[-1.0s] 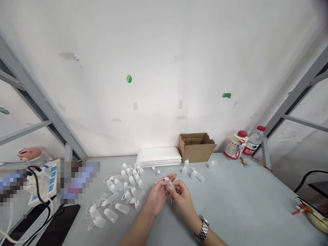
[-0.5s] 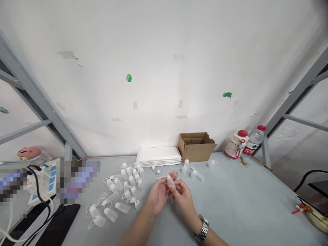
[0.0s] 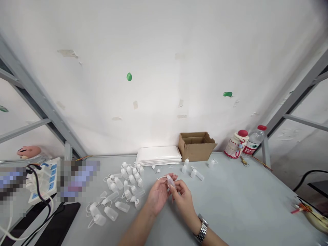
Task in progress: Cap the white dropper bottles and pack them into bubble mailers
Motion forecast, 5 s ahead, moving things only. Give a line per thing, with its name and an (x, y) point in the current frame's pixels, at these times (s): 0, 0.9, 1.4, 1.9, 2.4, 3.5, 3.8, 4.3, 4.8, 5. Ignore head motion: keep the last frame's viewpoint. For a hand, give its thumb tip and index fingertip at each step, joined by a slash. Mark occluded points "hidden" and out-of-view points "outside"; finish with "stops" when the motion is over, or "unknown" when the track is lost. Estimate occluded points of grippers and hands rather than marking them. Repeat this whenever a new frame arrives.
translucent dropper bottle with tethered cap: (171, 181) (171, 179) (172, 180) (172, 181) (171, 184) (172, 180) (172, 181) (172, 179) (179, 189) (174, 185)
left hand: (166, 179)/(171, 175) (168, 180)/(173, 174) (167, 178)/(174, 173) (168, 179)/(173, 177) (170, 181)/(174, 179) (167, 178)/(174, 174) (168, 178)/(174, 174) (167, 178)/(175, 172) (172, 183)/(182, 173) (166, 177)/(177, 172)
right hand: (170, 184)/(170, 188) (171, 182)/(169, 185) (171, 184)/(169, 185) (170, 185)/(169, 186) (170, 187)/(168, 187) (171, 183)/(169, 184) (171, 185)/(169, 185) (172, 184)/(169, 184) (177, 198)/(175, 198) (174, 191)/(171, 195)

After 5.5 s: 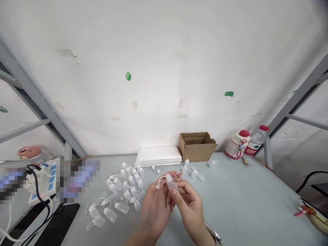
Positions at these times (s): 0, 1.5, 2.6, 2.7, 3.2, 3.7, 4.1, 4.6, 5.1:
translucent dropper bottle with tethered cap: (172, 184) (169, 181) (166, 180) (167, 180) (151, 173) (149, 173) (159, 176) (172, 181) (172, 181)
small white nozzle cap: (158, 172) (158, 172) (158, 172) (158, 172) (158, 172) (164, 176) (169, 179) (176, 174) (175, 178)
left hand: (165, 179)/(174, 174) (166, 177)/(171, 170) (164, 171)/(170, 173) (165, 172)/(170, 172) (150, 169)/(150, 164) (154, 170)/(150, 171) (163, 173)/(157, 177) (176, 181)/(169, 183) (175, 182)/(168, 184)
right hand: (171, 189)/(169, 191) (169, 185)/(168, 182) (169, 177)/(165, 189) (170, 177)/(166, 190) (167, 170)/(166, 175) (160, 172)/(157, 174) (168, 177)/(170, 179) (178, 170)/(173, 172) (175, 174)/(173, 179)

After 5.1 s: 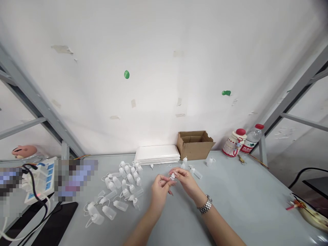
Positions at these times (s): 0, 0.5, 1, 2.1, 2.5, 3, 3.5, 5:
small white nozzle cap: (173, 176) (173, 178) (174, 177) (174, 176) (174, 176) (174, 175) (174, 174) (164, 180)
left hand: (173, 180)/(167, 181) (171, 183)/(168, 183) (171, 183)/(169, 184) (171, 184)/(169, 184) (170, 184)/(171, 185) (170, 183)/(169, 184) (169, 182)/(168, 173) (160, 169)/(161, 167)
right hand: (173, 172)/(172, 176) (172, 175)/(173, 177) (174, 177)/(173, 177) (173, 175)/(172, 176) (172, 174)/(174, 181) (171, 174)/(173, 178) (172, 171)/(177, 178) (164, 184)/(165, 184)

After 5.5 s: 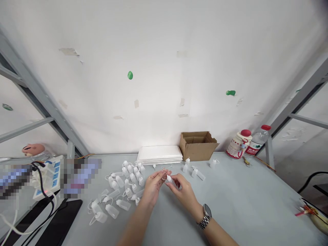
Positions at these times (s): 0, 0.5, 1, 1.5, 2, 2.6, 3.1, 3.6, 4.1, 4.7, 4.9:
translucent dropper bottle with tethered cap: (172, 182) (172, 182) (172, 182) (172, 180) (170, 181) (171, 181) (170, 182) (170, 182) (172, 178) (218, 163) (215, 167)
small white nozzle cap: (169, 178) (168, 178) (169, 179) (170, 177) (169, 178) (169, 178) (168, 179) (168, 179) (170, 176) (217, 161) (213, 165)
right hand: (169, 182)/(169, 181) (168, 182)/(169, 181) (168, 182)/(169, 182) (169, 181)/(168, 181) (169, 181)/(168, 182) (168, 182)/(168, 182) (168, 182)/(168, 184) (168, 182)/(169, 184) (170, 180)/(169, 179) (214, 162)/(215, 161) (211, 165)/(212, 166)

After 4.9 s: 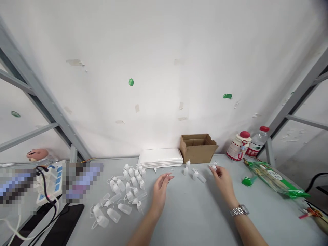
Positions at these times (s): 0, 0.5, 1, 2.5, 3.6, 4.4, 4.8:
translucent dropper bottle with tethered cap: (216, 169) (213, 172) (209, 172) stops
translucent dropper bottle with tethered cap: (186, 171) (186, 171) (186, 171) (165, 180) (172, 182) (172, 181) (167, 177)
left hand: (169, 175)/(171, 174) (169, 176)/(171, 175) (169, 175)/(171, 175) (168, 178)/(167, 175) (174, 184)/(176, 178) (171, 182)/(163, 167) (168, 178)/(167, 172)
right hand: (211, 167)/(213, 168) (208, 170)/(209, 169) (193, 175)/(192, 170) (178, 174)/(176, 176) (175, 177)/(177, 176) (174, 178)/(172, 178) (176, 174)/(172, 176)

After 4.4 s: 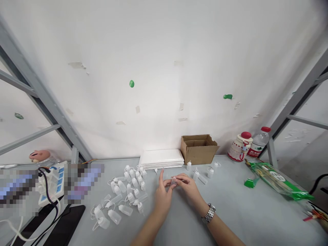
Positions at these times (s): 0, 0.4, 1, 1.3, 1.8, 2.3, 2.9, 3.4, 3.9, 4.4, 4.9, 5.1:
left hand: (172, 183)/(164, 169) (169, 179)/(168, 173) (169, 176)/(172, 174) (169, 177)/(172, 175) (170, 178)/(172, 174) (170, 178)/(172, 175) (170, 177)/(175, 177) (169, 178)/(175, 178) (167, 177)/(173, 174) (167, 178)/(172, 174) (171, 182)/(174, 178) (171, 180)/(173, 176)
right hand: (175, 179)/(173, 179) (177, 175)/(173, 177) (168, 184)/(169, 183) (168, 185)/(170, 184) (169, 184)/(169, 183) (171, 186)/(171, 186) (172, 187)/(171, 190) (174, 188)/(171, 189) (173, 185)/(172, 191) (169, 184)/(169, 184) (170, 186)/(169, 186) (170, 188)/(171, 187)

